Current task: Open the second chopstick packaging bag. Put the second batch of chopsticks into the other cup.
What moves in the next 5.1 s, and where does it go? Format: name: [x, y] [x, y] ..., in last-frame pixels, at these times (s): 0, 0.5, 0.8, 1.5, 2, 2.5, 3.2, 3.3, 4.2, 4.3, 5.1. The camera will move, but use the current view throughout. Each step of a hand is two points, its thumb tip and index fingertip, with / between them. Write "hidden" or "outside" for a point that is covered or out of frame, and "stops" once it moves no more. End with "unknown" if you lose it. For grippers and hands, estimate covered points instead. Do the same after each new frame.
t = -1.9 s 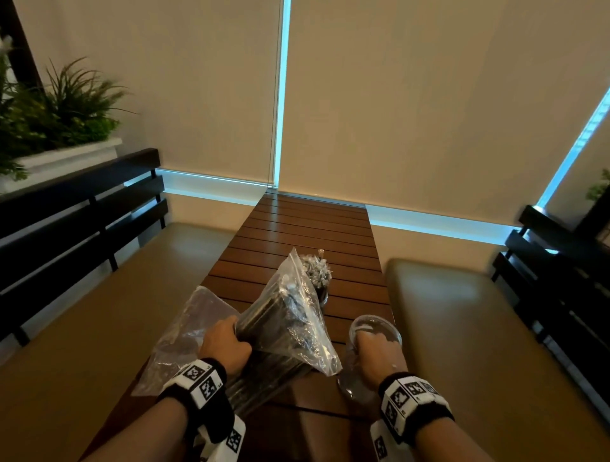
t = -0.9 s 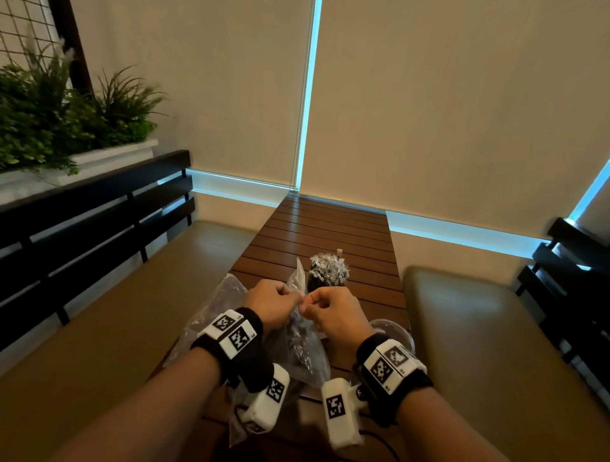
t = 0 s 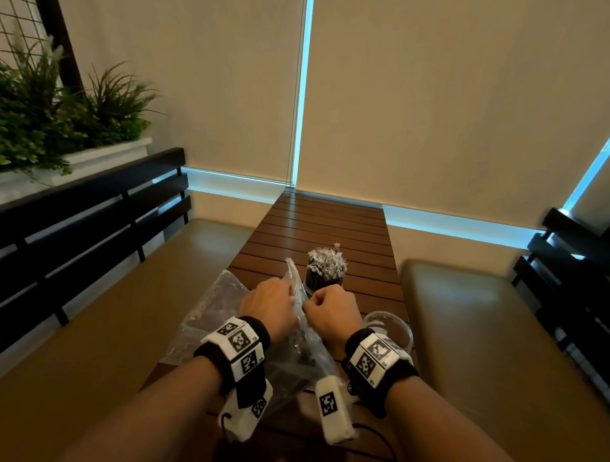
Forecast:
clear zip bag of chopsticks: [291, 351] [292, 339] [288, 361] [283, 377] [283, 363] [295, 342] [286, 334] stops
bundle of wrapped black chopsticks: hidden hidden hidden hidden hidden [329, 326] [336, 257] [332, 262] [354, 295] [356, 295] [416, 287]
left hand: [294, 293]/[292, 301] [271, 280]/[275, 291] [292, 285]/[294, 291] [305, 319]/[309, 310] [300, 302]/[301, 298] [292, 304]/[290, 303] [368, 260]/[357, 269] [357, 260]/[354, 274] [358, 306]/[349, 299] [352, 302]/[346, 301] [375, 348]/[378, 311]
right hand: [308, 304]/[310, 319] [333, 303]/[337, 301] [294, 318]/[285, 313] [313, 354]/[301, 347] [287, 340]/[286, 329] [350, 329]/[361, 329] [344, 303]/[348, 295] [335, 313]/[340, 292] [383, 265]/[384, 286] [386, 264]/[387, 284] [429, 255]/[435, 265]

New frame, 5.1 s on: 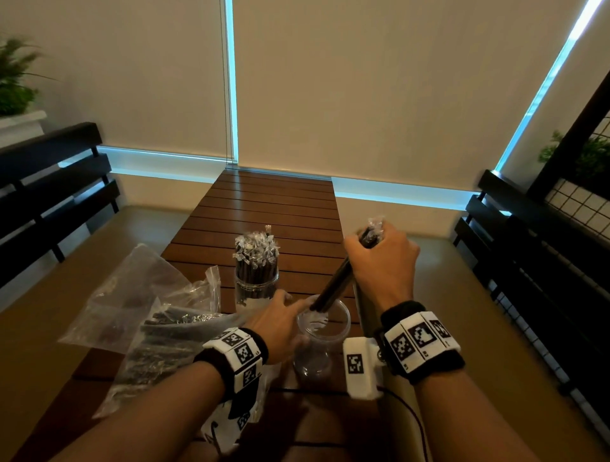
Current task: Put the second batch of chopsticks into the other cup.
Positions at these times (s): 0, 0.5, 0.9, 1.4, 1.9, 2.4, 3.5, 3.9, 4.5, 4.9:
clear zip bag of chopsticks: [186, 354] [186, 354] [186, 354] [188, 356] [165, 365] [167, 365] [180, 354] stops
bundle of wrapped black chopsticks: [345, 270] [326, 327] stops
bundle of wrapped black chopsticks: hidden hidden hidden hidden hidden hidden [280, 263] [258, 254] [281, 275] [347, 257]
left hand: [310, 337]/[313, 296] [300, 330]/[304, 327] [297, 334]/[296, 296] [250, 325]/[248, 313] [239, 328]/[241, 315] [229, 324]/[236, 312] [267, 290]/[276, 279] [287, 248]/[275, 261] [287, 281]/[287, 279] [304, 322]/[298, 277]
right hand: [355, 234]/[361, 244] [325, 293]/[338, 283] [322, 290]/[331, 274] [270, 344]/[265, 344] [239, 363]/[231, 357] [241, 355]/[226, 357] [304, 292]/[311, 293] [269, 319]/[271, 299] [276, 257]/[287, 259] [361, 224]/[369, 230]

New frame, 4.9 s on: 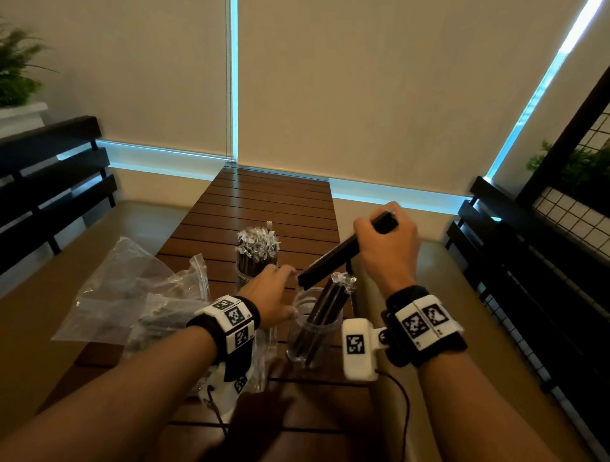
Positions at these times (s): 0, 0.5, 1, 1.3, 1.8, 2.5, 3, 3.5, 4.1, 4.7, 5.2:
clear zip bag of chopsticks: [186, 338] [186, 338] [186, 338] [186, 338] [175, 348] [155, 347] [147, 350] [167, 351] [190, 346] [201, 358] [180, 354]
bundle of wrapped black chopsticks: [345, 251] [310, 305] [304, 304] [306, 302] stops
bundle of wrapped black chopsticks: hidden hidden hidden hidden hidden hidden hidden hidden [231, 313] [277, 239] [256, 241]
left hand: [302, 312]/[297, 271] [304, 321]/[300, 319] [303, 321]/[298, 319] [273, 320]/[262, 286] [243, 316]/[232, 315] [216, 311]/[211, 319] [217, 304]/[217, 312] [221, 300]/[219, 310] [224, 287]/[220, 297] [233, 291]/[239, 287] [285, 246]/[273, 253]
right hand: [359, 220]/[366, 226] [321, 285]/[330, 278] [313, 279]/[319, 265] [296, 260]/[300, 266] [265, 343]/[262, 335] [216, 342]/[218, 337] unknown

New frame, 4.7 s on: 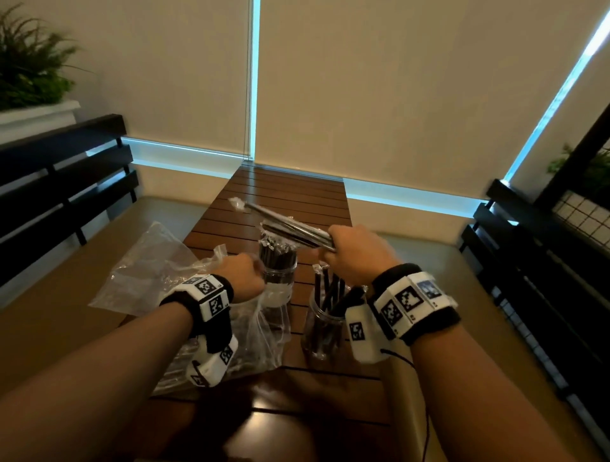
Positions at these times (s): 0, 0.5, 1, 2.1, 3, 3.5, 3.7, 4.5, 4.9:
clear zip bag of chopsticks: [234, 338] [222, 328] [222, 328] [222, 328] [222, 328] [222, 328] [222, 328] [196, 326] [179, 325]
bundle of wrapped black chopsticks: [303, 231] [283, 233] [274, 266] [355, 242] [328, 297] [327, 295] [326, 296] hidden hidden
left hand: [259, 280]/[265, 277] [311, 238]/[299, 245] [313, 271]/[305, 251] [345, 296]/[335, 267] [321, 317]/[316, 314] [324, 314]/[323, 308] [323, 313]/[322, 310] [245, 299]/[245, 298] [238, 301]/[245, 298]
right hand: [311, 248]/[324, 248] [267, 302]/[275, 278] [306, 224]/[308, 245] [367, 206]/[375, 213] [339, 264]/[345, 262] [337, 261]/[339, 255] [333, 276]/[330, 266] [255, 326]/[252, 325] [235, 351]/[239, 330]

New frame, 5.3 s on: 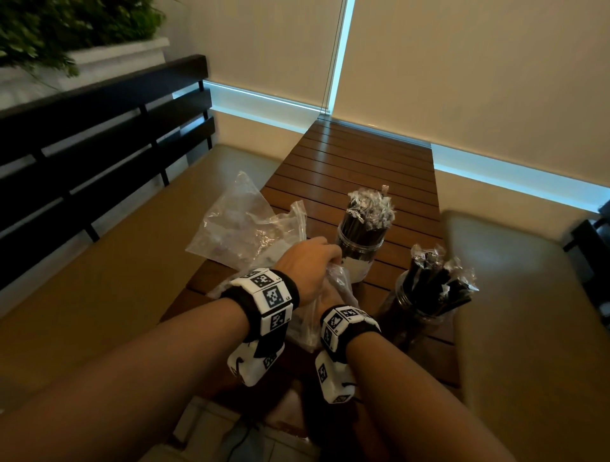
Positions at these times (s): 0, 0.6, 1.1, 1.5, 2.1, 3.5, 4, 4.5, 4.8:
clear zip bag of chopsticks: [272, 295] [279, 291] [282, 295] [285, 293] [318, 295] [289, 285] stops
bundle of wrapped black chopsticks: hidden hidden hidden hidden [445, 243] [447, 258] [432, 297] hidden hidden
left hand: [329, 267]/[340, 265] [321, 265]/[329, 263] [331, 268]/[337, 267] [326, 260]/[333, 261] [358, 267]/[351, 258] [473, 208]/[451, 220] [472, 282]/[451, 265] [403, 281]/[393, 279] [406, 289]/[403, 282]
right hand: [321, 305]/[320, 287] [315, 297]/[317, 287] [314, 300]/[319, 290] [316, 296]/[318, 281] [450, 256]/[460, 261] [413, 281]/[456, 237] [407, 285]/[440, 256] [413, 269]/[417, 243] [408, 277]/[425, 257]

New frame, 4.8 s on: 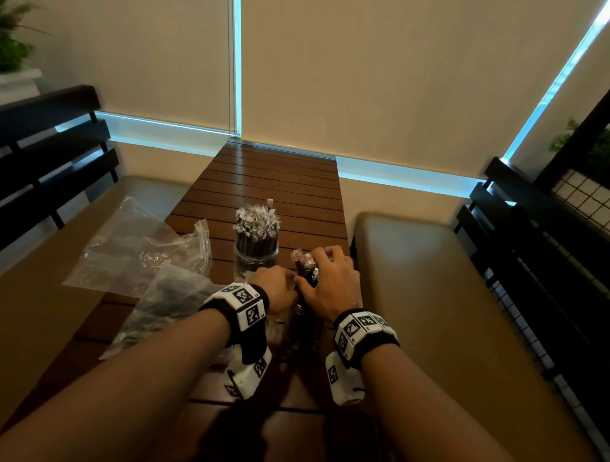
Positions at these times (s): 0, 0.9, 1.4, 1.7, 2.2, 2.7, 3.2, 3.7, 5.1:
clear zip bag of chopsticks: [181, 310] [181, 310] [186, 313] [194, 324] [191, 331] [192, 329] [213, 324] [173, 386] [173, 386]
bundle of wrapped black chopsticks: hidden hidden hidden hidden hidden hidden [273, 248] [233, 218] [275, 242]
left hand: [295, 289]/[295, 284] [283, 289]/[266, 275] [226, 285]/[222, 282] [212, 285]/[220, 280] [212, 286]/[221, 281] [216, 280]/[217, 281] [232, 282]/[231, 271] [268, 208]/[266, 218] [276, 255]/[270, 239]
right hand: [294, 278]/[308, 257] [292, 271]/[301, 252] [245, 307]/[241, 304] [214, 322]/[216, 299] [225, 326]/[224, 307] [223, 318]/[220, 296] [294, 248]/[305, 248] [224, 276]/[234, 270] [284, 213]/[292, 216]

